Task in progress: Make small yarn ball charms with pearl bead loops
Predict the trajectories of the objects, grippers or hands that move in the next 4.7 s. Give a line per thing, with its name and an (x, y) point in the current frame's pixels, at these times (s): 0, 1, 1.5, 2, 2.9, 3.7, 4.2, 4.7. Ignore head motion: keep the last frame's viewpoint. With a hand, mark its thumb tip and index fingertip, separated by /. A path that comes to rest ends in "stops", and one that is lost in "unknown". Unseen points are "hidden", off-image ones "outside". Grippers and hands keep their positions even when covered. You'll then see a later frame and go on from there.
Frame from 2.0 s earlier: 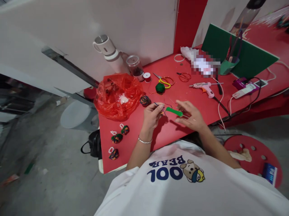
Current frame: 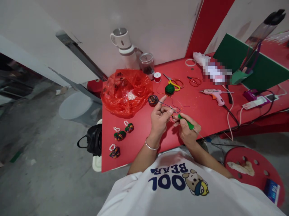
green-handled crochet hook: (186, 122) (191, 127) (192, 127) (199, 120) (184, 97) (179, 98) (178, 99) (176, 99)
small multicolored crochet piece: (174, 115) (172, 117) (171, 118) (172, 116) (156, 104) (157, 104) (157, 104) (159, 103)
left hand: (175, 109)/(166, 95) (173, 115)/(174, 104) (172, 116)/(175, 106) (171, 115)/(175, 105) (157, 102)/(159, 93) (160, 97)/(157, 96) (160, 98)/(158, 96) (163, 100)/(159, 94)
right hand: (180, 119)/(178, 114) (182, 124)/(180, 120) (182, 128)/(180, 124) (191, 121)/(184, 119) (172, 98)/(169, 98) (171, 96)/(168, 96) (168, 97)/(167, 97) (166, 99)/(166, 98)

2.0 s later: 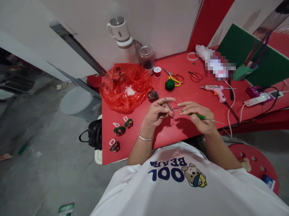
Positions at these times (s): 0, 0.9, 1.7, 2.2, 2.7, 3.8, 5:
green-handled crochet hook: (198, 116) (183, 93) (178, 94) (177, 95) (175, 95) (171, 93) (170, 94)
small multicolored crochet piece: (171, 113) (154, 100) (156, 100) (156, 100) (158, 99) (159, 96) (159, 96)
left hand: (169, 111)/(174, 101) (155, 98)/(158, 89) (158, 93)/(156, 92) (159, 94)/(157, 92) (162, 96)/(158, 90) (160, 97)/(159, 91) (161, 96)/(157, 89)
right hand: (189, 117)/(182, 116) (170, 93)/(168, 94) (170, 91)/(167, 92) (167, 93)/(166, 93) (165, 95)/(165, 94) (167, 86)/(166, 92) (166, 85)/(166, 92)

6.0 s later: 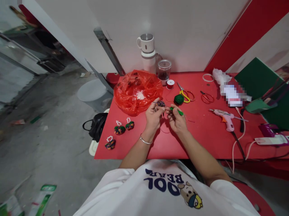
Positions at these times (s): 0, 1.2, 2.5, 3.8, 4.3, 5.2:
green-handled crochet hook: (177, 111) (183, 111) (183, 110) (179, 112) (182, 113) (184, 116)
small multicolored crochet piece: (164, 111) (164, 115) (162, 117) (164, 115) (161, 117) (161, 116)
left hand: (166, 107)/(160, 97) (164, 114)/(166, 106) (162, 113)/(165, 105) (167, 111)/(164, 101) (162, 113)/(164, 104) (157, 115)/(164, 107)
right hand: (172, 106)/(172, 106) (179, 109)/(174, 109) (175, 109)/(173, 109) (172, 110)/(171, 106) (173, 111)/(172, 109) (174, 115)/(173, 115)

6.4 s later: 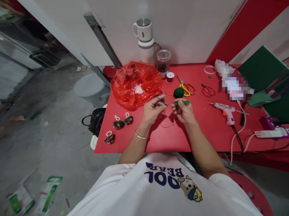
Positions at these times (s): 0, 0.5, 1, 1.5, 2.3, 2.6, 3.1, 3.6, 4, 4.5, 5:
green-handled crochet hook: (182, 103) (177, 108) (176, 108) (177, 111) (182, 106) (182, 105) (183, 106) (183, 106) (180, 108) (185, 108) (184, 108)
small multicolored crochet piece: (165, 107) (165, 106) (160, 109) (159, 109) (163, 108) (167, 106) stops
left hand: (168, 106)/(165, 97) (166, 102)/(160, 91) (161, 103)/(159, 94) (157, 105)/(158, 97) (165, 104)/(163, 100) (169, 104)/(166, 101) (167, 103)/(164, 99) (167, 104)/(165, 100) (168, 105)/(167, 101) (167, 104)/(164, 98) (168, 104)/(165, 101)
right hand: (178, 100)/(175, 101) (170, 104)/(170, 101) (167, 107)/(167, 103) (168, 109)/(166, 108) (175, 103)/(174, 101) (171, 104)/(173, 102) (179, 101)/(172, 102) (178, 101)/(173, 101) (169, 105)/(171, 105) (180, 101)/(172, 104) (179, 101)/(172, 104)

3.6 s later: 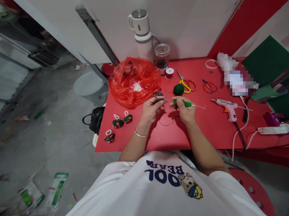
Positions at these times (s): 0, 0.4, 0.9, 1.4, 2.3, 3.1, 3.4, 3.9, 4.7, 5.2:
green-handled crochet hook: (183, 103) (180, 106) (185, 106) (183, 105) (183, 104) (176, 111) stops
small multicolored crochet piece: (164, 105) (166, 103) (164, 105) (165, 105) (167, 105) (164, 107) (163, 108) (161, 108) stops
left hand: (166, 101)/(164, 98) (167, 103)/(167, 99) (166, 102)/(163, 95) (167, 102)/(164, 98) (169, 103)/(165, 97) (167, 101)/(160, 89) (164, 102)/(162, 92) (162, 102)/(161, 93) (158, 104)/(160, 95) (161, 102)/(159, 90)
right hand: (178, 98)/(172, 98) (168, 103)/(170, 102) (180, 98)/(172, 102) (178, 98)/(171, 102) (179, 97)/(171, 102) (166, 108)/(163, 104) (167, 108)/(163, 105) (168, 108)/(164, 106) (168, 111)/(163, 113) (169, 109)/(164, 108)

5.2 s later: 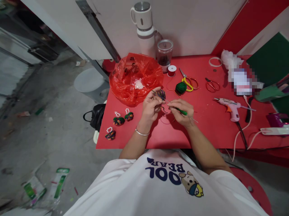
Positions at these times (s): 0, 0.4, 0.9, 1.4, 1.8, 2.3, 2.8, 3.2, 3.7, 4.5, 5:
green-handled crochet hook: (180, 110) (182, 106) (181, 107) (178, 107) (182, 108) (182, 105) (183, 104) (183, 104) (183, 103) (187, 105) (184, 105)
small multicolored crochet piece: (163, 107) (166, 104) (167, 103) (162, 106) (159, 106) (164, 105) (169, 102) (170, 102) (169, 102) (166, 104) (168, 104)
left hand: (163, 100)/(161, 88) (167, 100)/(157, 83) (168, 100)/(153, 83) (161, 101)/(158, 86) (157, 100)/(158, 89) (163, 100)/(163, 96) (171, 102)/(169, 99) (171, 102)/(170, 100) (169, 100)/(168, 100) (167, 97)/(165, 98) (171, 99)/(168, 99)
right hand: (171, 107)/(166, 106) (172, 103)/(169, 101) (171, 103)/(169, 99) (170, 105)/(166, 102) (172, 106)/(169, 104) (173, 102)/(170, 100) (171, 101)/(173, 98) (171, 101)/(173, 98) (171, 101)/(175, 97) (178, 101)/(174, 101) (176, 101)/(173, 100)

